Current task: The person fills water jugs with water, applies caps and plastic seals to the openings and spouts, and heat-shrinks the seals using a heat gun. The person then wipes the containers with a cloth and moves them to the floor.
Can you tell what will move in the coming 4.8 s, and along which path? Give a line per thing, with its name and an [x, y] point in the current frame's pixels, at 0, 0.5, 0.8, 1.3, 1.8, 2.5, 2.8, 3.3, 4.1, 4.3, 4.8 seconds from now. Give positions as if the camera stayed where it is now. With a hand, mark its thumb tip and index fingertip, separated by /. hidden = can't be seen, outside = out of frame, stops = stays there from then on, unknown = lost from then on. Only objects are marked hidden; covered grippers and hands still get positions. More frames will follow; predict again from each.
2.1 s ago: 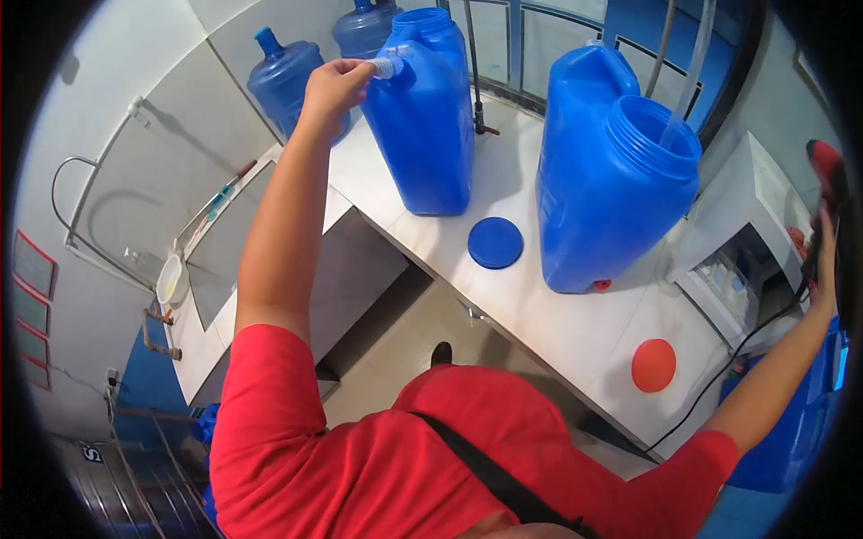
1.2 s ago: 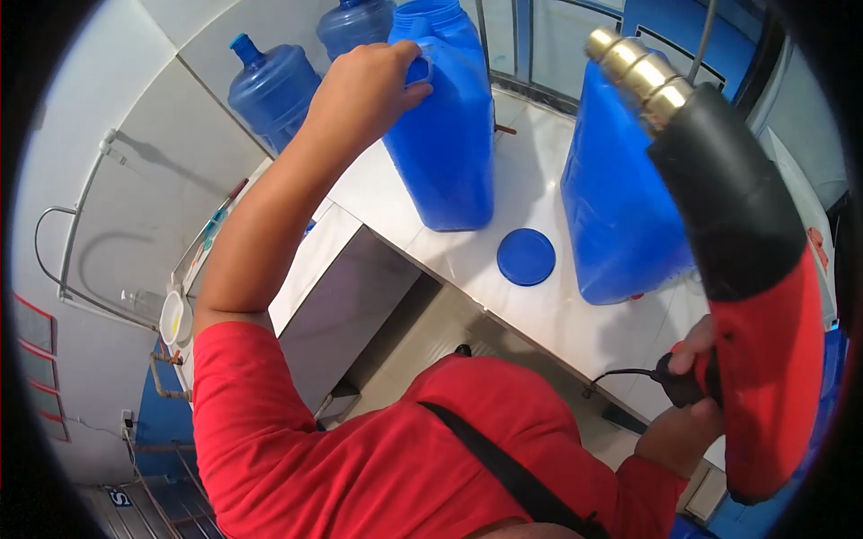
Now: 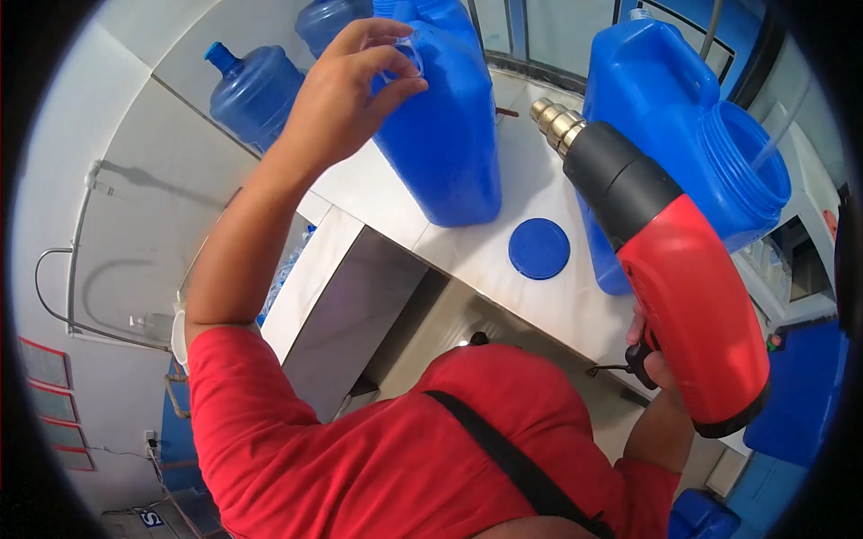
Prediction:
red and black heat gun: [663, 249] [647, 255] [640, 253] hidden [825, 184] [823, 190] [823, 190] [823, 190] [817, 174] hidden hidden
left hand: [416, 89]/[411, 73] [416, 83]/[407, 67] [416, 80]/[404, 62] [418, 86]/[386, 76] [415, 76]/[401, 36] [430, 72]/[409, 32] [425, 78]/[408, 30] [426, 77]/[402, 29] [425, 79]/[401, 20] [418, 83]/[395, 7] [403, 97]/[367, 2]
right hand: [642, 399]/[659, 290] [637, 380]/[654, 275] [627, 368]/[644, 267] [787, 410]/[801, 321] [825, 205]/[834, 206] [690, 172]/[690, 164] [680, 172]/[681, 166] [692, 177]/[694, 170] [818, 196]/[820, 188] unknown

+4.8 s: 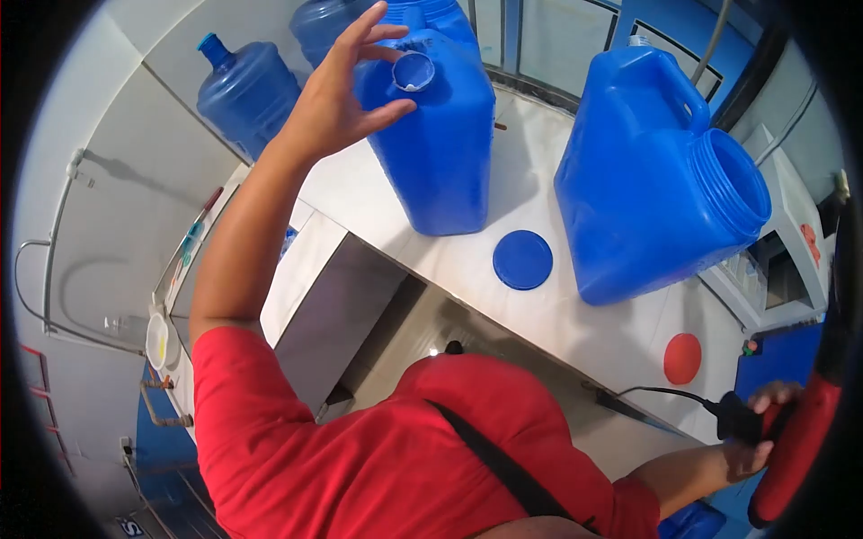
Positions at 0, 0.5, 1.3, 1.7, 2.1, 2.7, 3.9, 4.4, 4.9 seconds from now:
red and black heat gun: [806, 418] [629, 221] [611, 226] hidden [811, 199] [803, 209] stops
blue water jug with blue spout cap: [434, 128] [434, 128] [434, 128] [434, 128] [437, 123] [328, 152] [372, 36] [407, 88] [403, 123]
round blue lid: [522, 259] [522, 259] [522, 259] [522, 259] [522, 259] [522, 259] [538, 304] [553, 288] [517, 171]
left hand: [413, 105]/[395, 5] [412, 108]/[383, 7] [392, 120]/[345, 15] [371, 41]/[396, 6] [405, 38]/[426, 22] [261, 33]/[273, 46] [483, 119]/[481, 108] outside [287, 83]/[310, 50]
right hand: [762, 450]/[793, 386] [591, 324]/[608, 259] [577, 329]/[592, 248] unknown

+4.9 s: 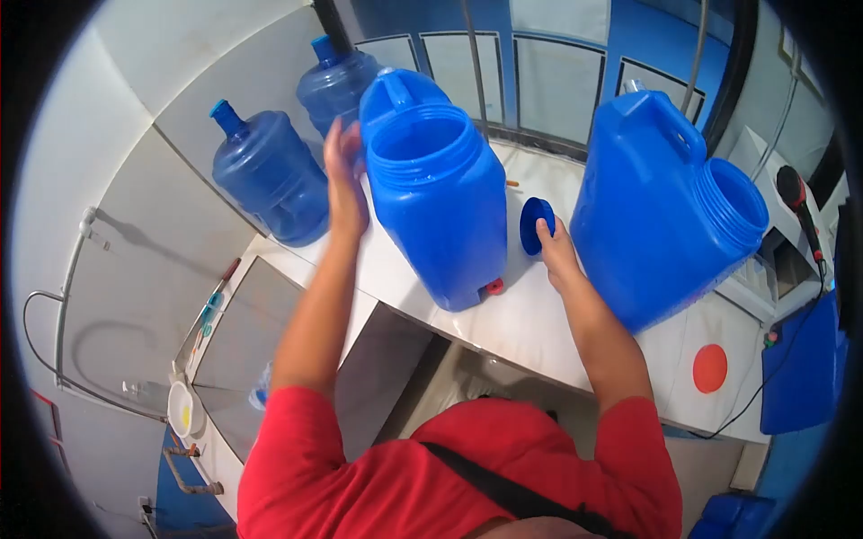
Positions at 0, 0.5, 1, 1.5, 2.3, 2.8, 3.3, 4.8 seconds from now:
blue water jug with blue spout cap: [438, 195] [448, 171] [457, 163] [547, 204] stops
round blue lid: [537, 226] [528, 167] [552, 304] [536, 301] stops
round red lid: [709, 368] [709, 368] [709, 368] [711, 358] [670, 380] [626, 347] [647, 311] [756, 206]
left hand: [325, 159]/[338, 124] [460, 264]/[405, 221] [449, 249]/[418, 217] [567, 345]/[564, 318] [674, 406]/[666, 368] [649, 385]/[615, 327] [681, 379]/[632, 283] [775, 245]/[772, 192]
right hand: [537, 218]/[539, 214] [525, 163]/[524, 159] [549, 332]/[552, 304] [704, 365]/[728, 348] [681, 381]/[683, 362] [682, 241]/[679, 228] [697, 260]/[698, 239] [742, 269]/[745, 265]

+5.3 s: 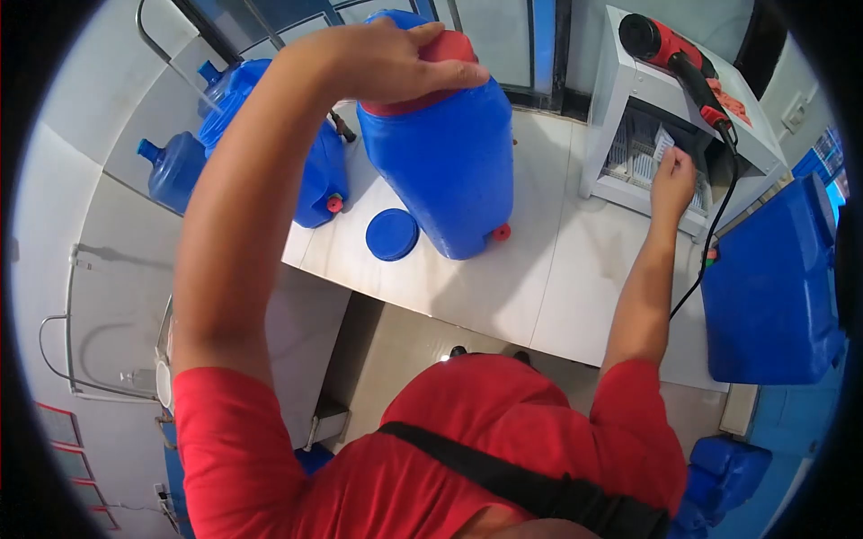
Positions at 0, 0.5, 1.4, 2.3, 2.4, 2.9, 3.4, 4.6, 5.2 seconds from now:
red and black heat gun: [672, 54] [672, 54] [672, 54] [672, 54] [672, 54] [672, 54] [672, 54] [778, 143] [578, 263]
blue water jug with white spout cap: [442, 155] [442, 155] [375, 171] [405, 157] stops
round red lid: [425, 70] [418, 71] [342, 106] [351, 113] stops
small printed plastic seal: [663, 143] [519, 223] [477, 250] [524, 234] [506, 227] [525, 258] [489, 258] [468, 253] [467, 248]
left hand: [483, 75]/[429, 34] [360, 28]/[375, 22] [319, 106]/[342, 53] [454, 265]/[473, 243] [502, 259]/[520, 257] [511, 261]/[525, 257] [477, 261]/[487, 258] [480, 263]/[451, 253] [478, 259]/[457, 247]
right hand: [665, 148]/[670, 149] [535, 216]/[522, 211] [482, 246]/[470, 242] [526, 280]/[536, 259] [509, 293]/[518, 269] [543, 266]/[547, 271] [533, 244]/[556, 214] [760, 251]/[732, 189] [586, 316]/[577, 296]

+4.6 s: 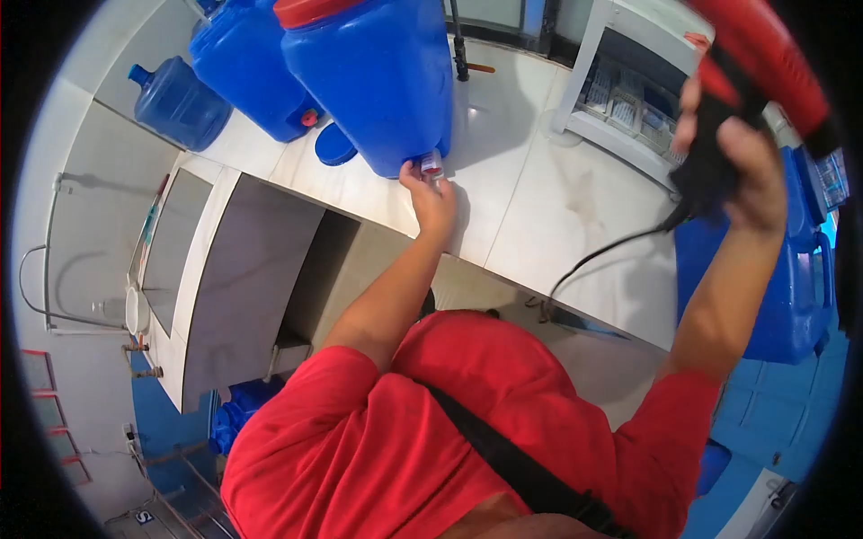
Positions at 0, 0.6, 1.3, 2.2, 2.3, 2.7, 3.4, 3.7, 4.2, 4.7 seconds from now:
red and black heat gun: [748, 61] [537, 172] [531, 184] outside outside outside stops
blue water jug with white spout cap: [378, 74] [378, 74] [378, 74] [378, 74] [378, 74] [389, 50] stops
large printed plastic seal band: hidden hidden hidden hidden hidden hidden [512, 140] [521, 166] [458, 133] outside
left hand: [441, 174]/[413, 161] [440, 172]/[420, 158] [432, 184]/[421, 174] [405, 180]/[383, 144] [375, 153]/[319, 120] [423, 126]/[331, 98] [495, 133]/[508, 150] [531, 177]/[532, 177] [407, 133]/[433, 68] outside
right hand: [725, 131]/[690, 80] [542, 229]/[535, 210] [535, 236]/[528, 217] [664, 15]/[675, 9] outside [602, 91]/[607, 91] [517, 176]/[513, 172] [542, 173]/[550, 172] [527, 120]/[515, 132] outside

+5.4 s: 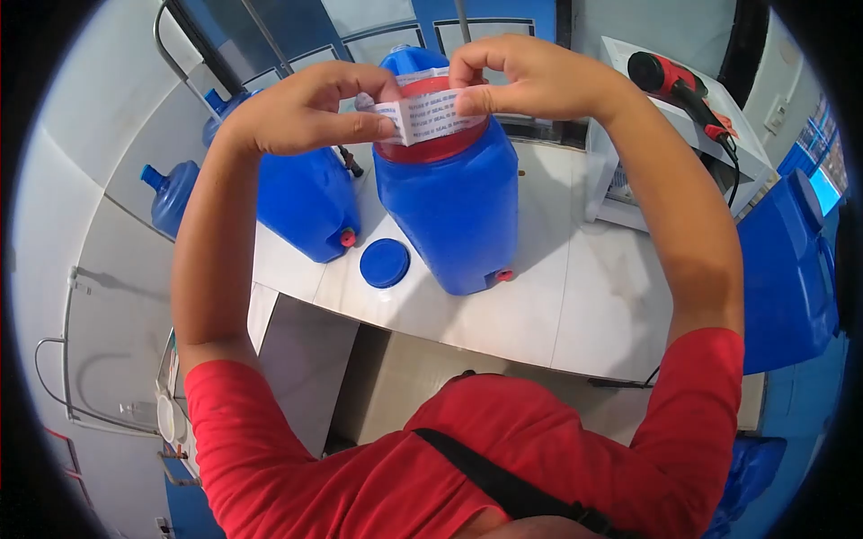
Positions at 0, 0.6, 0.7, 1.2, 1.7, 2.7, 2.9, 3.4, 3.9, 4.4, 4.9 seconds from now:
red and black heat gun: [672, 84] [664, 79] [664, 78] [727, 48] [701, 228] [631, 260] [624, 275] [637, 271] [646, 263] [636, 264] [637, 250]
large printed plastic seal band: [425, 113] [438, 138] [438, 138] [438, 138] [446, 143] [431, 146] stops
left hand: [391, 137]/[391, 124] [457, 126]/[475, 61] [454, 72]/[454, 30] [457, 83]/[447, 46] [433, 166]/[495, 68] [456, 137]/[457, 65] [462, 78]/[431, 61] [429, 73]/[399, 93] [433, 70]/[420, 59] [424, 67]/[408, 68] [516, 86]/[495, 90]
right hand: [466, 119]/[478, 103] [683, 99]/[689, 87] [679, 105]/[685, 95] [712, 64]/[710, 66] [694, 312]/[692, 255] [619, 340]/[617, 306] [627, 338]/[622, 309] [636, 335]/[623, 316] [652, 330]/[629, 302] [627, 347]/[618, 309] [641, 329]/[623, 287]

